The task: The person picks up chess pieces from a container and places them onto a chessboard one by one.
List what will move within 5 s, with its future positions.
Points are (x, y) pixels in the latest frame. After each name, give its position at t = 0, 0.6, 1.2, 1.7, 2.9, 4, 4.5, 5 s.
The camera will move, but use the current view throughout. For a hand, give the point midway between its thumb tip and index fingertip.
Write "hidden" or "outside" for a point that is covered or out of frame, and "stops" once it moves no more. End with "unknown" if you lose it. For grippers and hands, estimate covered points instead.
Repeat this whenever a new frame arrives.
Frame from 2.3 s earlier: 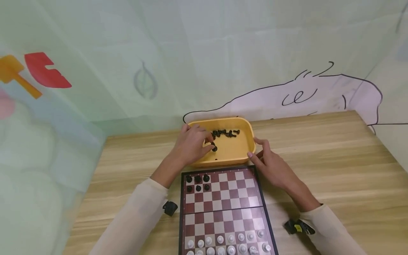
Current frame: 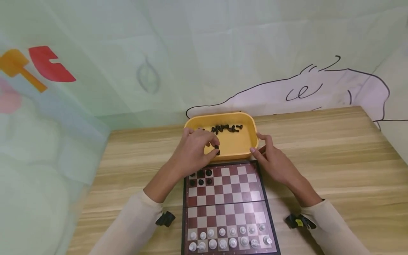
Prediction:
tall black chess piece: (217, 149) (218, 157) (218, 162) (218, 166) (218, 169) stops
left hand: (210, 147) (210, 153) (212, 162) (212, 166) (211, 169) (211, 169) (209, 168) (205, 160)

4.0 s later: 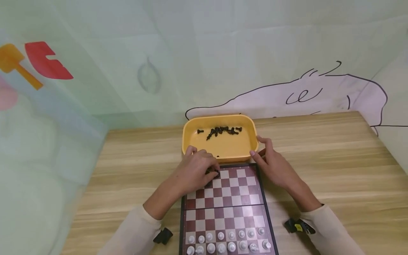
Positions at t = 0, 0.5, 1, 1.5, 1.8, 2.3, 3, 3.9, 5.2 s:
left hand: (211, 171) (209, 171) (205, 162) (198, 148) (195, 142) (195, 136) (198, 132) (196, 136) (191, 136)

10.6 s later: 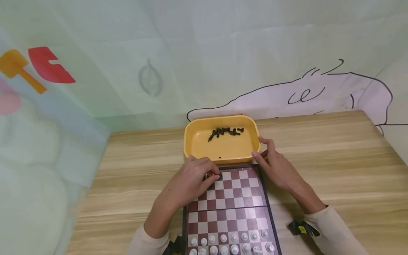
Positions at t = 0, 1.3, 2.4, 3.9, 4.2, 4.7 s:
black chess pawn: (219, 176) (219, 184) stops
left hand: (211, 176) (213, 182) (212, 180) (202, 169) (201, 165) (199, 158)

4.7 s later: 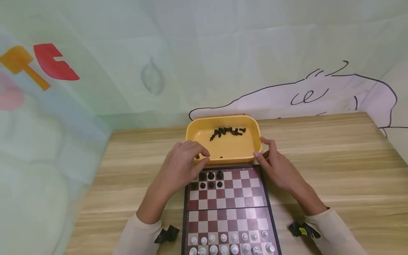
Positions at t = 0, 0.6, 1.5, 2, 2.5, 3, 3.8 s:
left hand: (200, 158) (198, 146) (200, 135) (202, 134) stops

